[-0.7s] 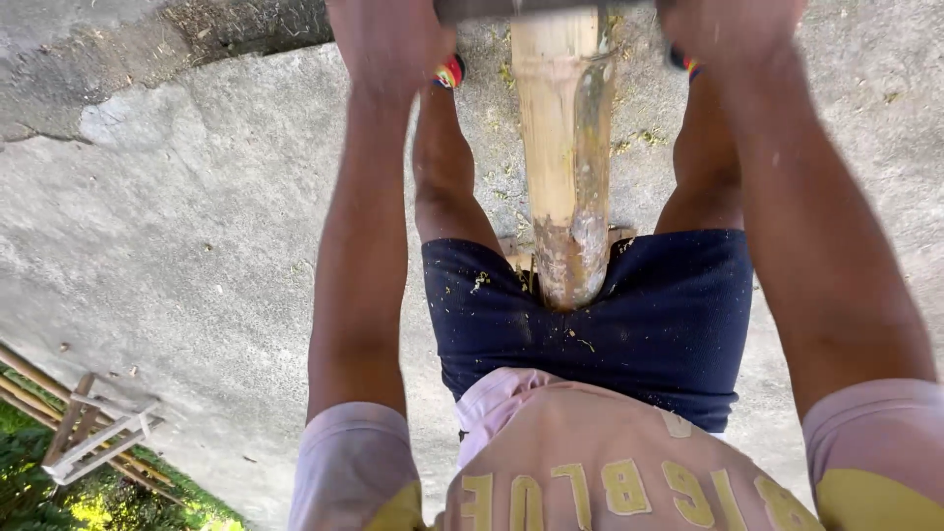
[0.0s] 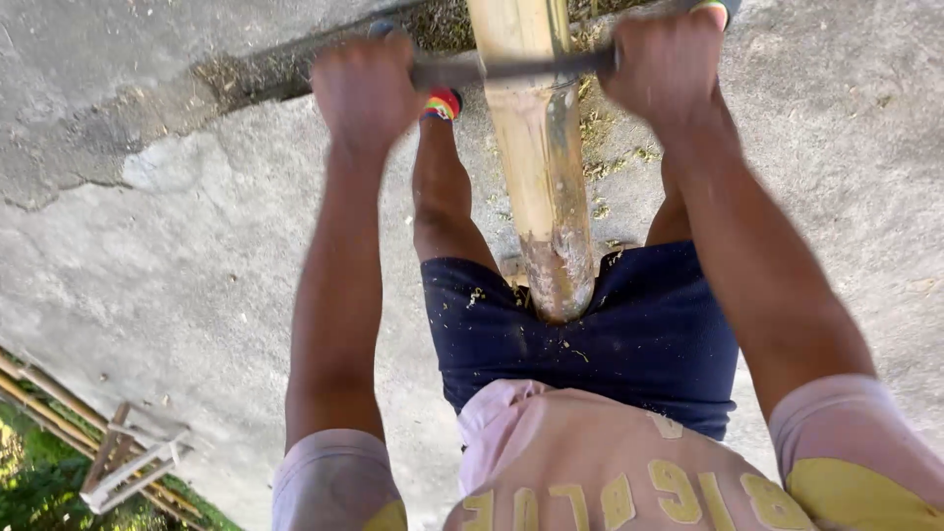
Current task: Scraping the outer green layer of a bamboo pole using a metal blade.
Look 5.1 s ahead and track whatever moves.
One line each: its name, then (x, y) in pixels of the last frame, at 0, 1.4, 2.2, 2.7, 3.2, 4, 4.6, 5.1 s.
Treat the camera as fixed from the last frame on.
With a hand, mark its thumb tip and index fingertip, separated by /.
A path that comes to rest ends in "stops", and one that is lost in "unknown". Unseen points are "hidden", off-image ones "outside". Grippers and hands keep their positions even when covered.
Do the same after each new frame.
two-handled metal scraping blade: (515, 69) (535, 163) (545, 198) (526, 105) (502, 43) (525, 223) (518, 200) (513, 133)
left hand: (414, 62)/(398, 66) (442, 164)/(432, 161) (449, 198)/(443, 199) (421, 106)/(415, 105) unknown
right hand: (617, 54)/(633, 53) (630, 129)/(643, 139) (629, 165)/(633, 172) (620, 98)/(625, 106) (603, 69)/(611, 59) (595, 191)/(606, 199) (591, 187)/(595, 185) (587, 137)/(600, 146)

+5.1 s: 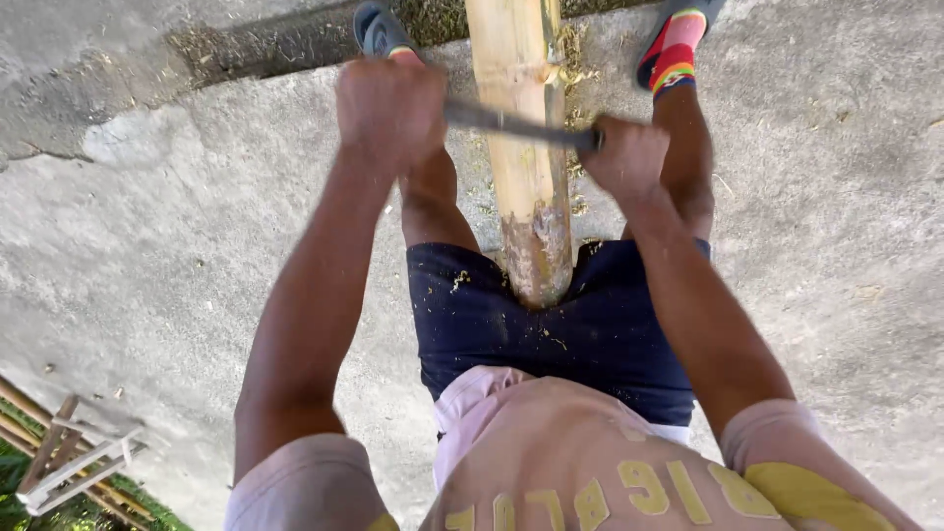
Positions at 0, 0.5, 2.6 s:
two-handled metal scraping blade: (516, 125) (519, 10) outside
left hand: (424, 109)/(419, 113) (404, 35)/(394, 34) outside/(382, 17)

